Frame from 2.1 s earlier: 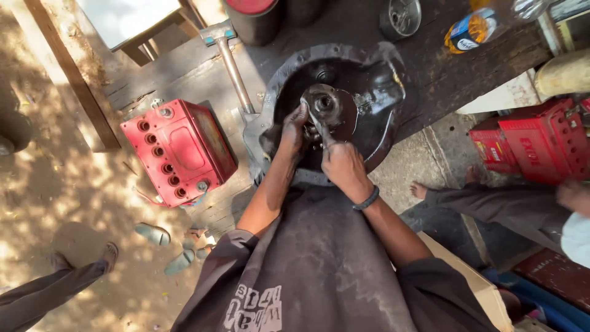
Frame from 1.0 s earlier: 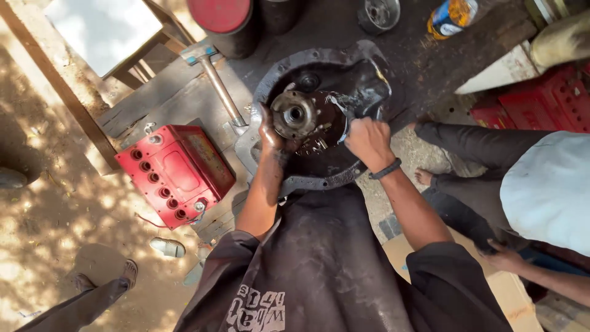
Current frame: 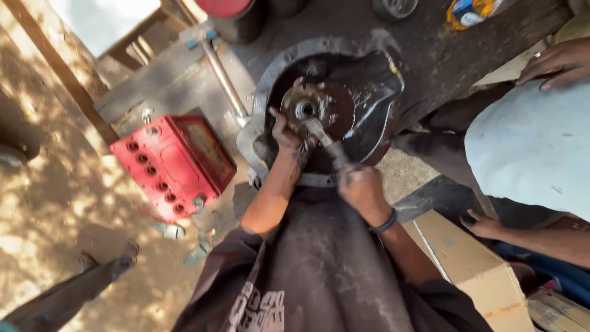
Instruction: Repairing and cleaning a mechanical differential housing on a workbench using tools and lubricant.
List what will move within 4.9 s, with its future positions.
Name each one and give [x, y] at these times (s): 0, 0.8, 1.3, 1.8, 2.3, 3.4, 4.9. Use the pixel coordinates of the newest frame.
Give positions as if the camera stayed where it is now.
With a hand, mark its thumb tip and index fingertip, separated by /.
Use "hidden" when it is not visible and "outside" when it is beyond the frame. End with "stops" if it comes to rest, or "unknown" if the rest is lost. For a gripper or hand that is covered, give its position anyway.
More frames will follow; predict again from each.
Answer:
round metal hub part: [305, 109] [323, 122] [317, 171] [325, 162] [342, 146] [339, 154] [297, 103]
toothbrush: [328, 144] [335, 162] [358, 180] [373, 178] [383, 140] [386, 142] [321, 141]
left hand: [266, 110]/[300, 81] [284, 113]/[325, 101] [291, 132]/[335, 142] [318, 120]/[343, 134] [316, 99]/[347, 110] [308, 103]/[350, 116] [272, 87]/[299, 76]
right hand: [340, 171]/[342, 172] [356, 193]/[353, 177] [385, 203]/[377, 189] [404, 189]/[386, 177] [414, 153]/[393, 132] [419, 148]/[389, 138] [327, 171]/[330, 150]

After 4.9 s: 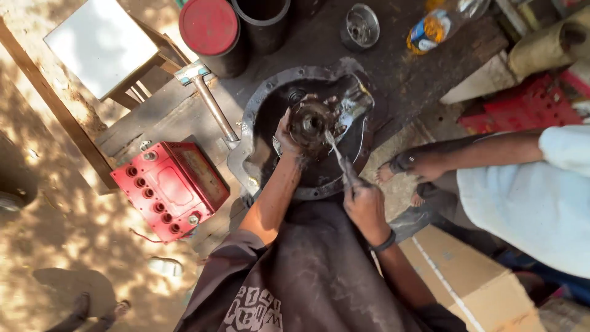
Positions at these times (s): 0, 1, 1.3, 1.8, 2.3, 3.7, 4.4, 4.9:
round metal hub part: [312, 124] [310, 114] [304, 112] [316, 117] [330, 115] [310, 121] [315, 121] [303, 111]
toothbrush: [338, 155] [309, 159] [290, 140] [309, 144] [317, 135] [348, 138] [315, 133] [320, 128]
left hand: [288, 110]/[311, 100] [281, 106]/[306, 91] [272, 103]/[308, 80] [285, 109]/[313, 97] [295, 98]/[326, 86] [282, 101]/[313, 93] [305, 121]/[314, 86] [292, 115]/[300, 76]
right hand: [347, 182]/[347, 162] [317, 187]/[318, 170] [305, 166]/[302, 142] [318, 177]/[319, 146] [320, 171]/[325, 138] [355, 158]/[360, 159] [327, 161]/[326, 132] [338, 158]/[333, 130]

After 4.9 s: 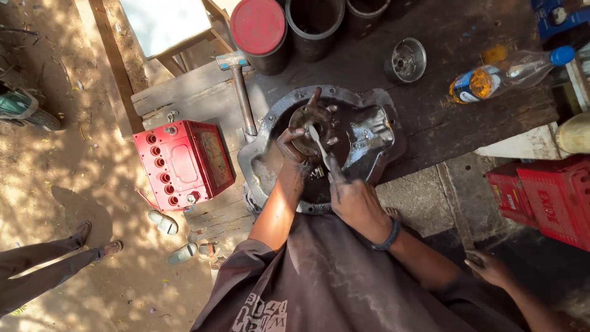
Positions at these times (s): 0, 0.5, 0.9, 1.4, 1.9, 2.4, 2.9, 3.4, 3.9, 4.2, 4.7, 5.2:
round metal hub part: [312, 128] [316, 136] [305, 135] [312, 142] [307, 139] [312, 135] [305, 142] [304, 146] [311, 144] [312, 148] [310, 140] [307, 140]
toothbrush: [323, 150] [326, 145] [352, 148] [330, 148] [331, 154] [320, 149] [350, 156] [342, 167] [337, 160] [333, 160] [329, 164] [329, 151]
left hand: [299, 131]/[319, 93] [302, 141]/[325, 99] [291, 137]/[313, 100] [298, 149]/[319, 106] [292, 148]/[313, 100] [298, 148]/[319, 100] [270, 133]/[303, 115] [297, 146]/[296, 137] [303, 140]/[306, 132] [302, 142]/[306, 132] [284, 132]/[303, 125] [279, 130]/[308, 120]
right hand: [332, 184]/[335, 156] [337, 175]/[339, 149] [357, 170]/[361, 171] [345, 172]/[340, 148] [345, 183]/[343, 155] [338, 180]/[332, 151] [360, 179]/[357, 156] [354, 186]/[357, 181] [349, 182]/[348, 163] [348, 182]/[340, 159] [345, 184]/[336, 159] [338, 174]/[337, 150]

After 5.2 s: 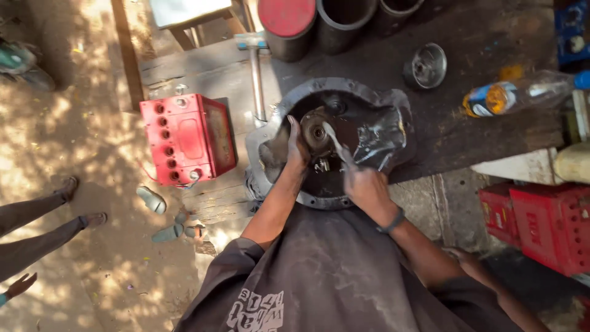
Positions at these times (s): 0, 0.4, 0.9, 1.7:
round metal hub part: [317, 131] [313, 132] [302, 141] [307, 150]
toothbrush: [337, 145] [355, 142] [381, 138] [369, 135]
plastic bottle with blue cap: [521, 94] [521, 94] [521, 94] [510, 82]
left hand: [290, 116]/[321, 110] [285, 114]/[311, 113] [304, 146]/[305, 131] [296, 144]/[304, 138]
right hand: [345, 169]/[347, 145] [362, 164]/[362, 143] [394, 155]/[396, 143] [490, 85]/[526, 83]

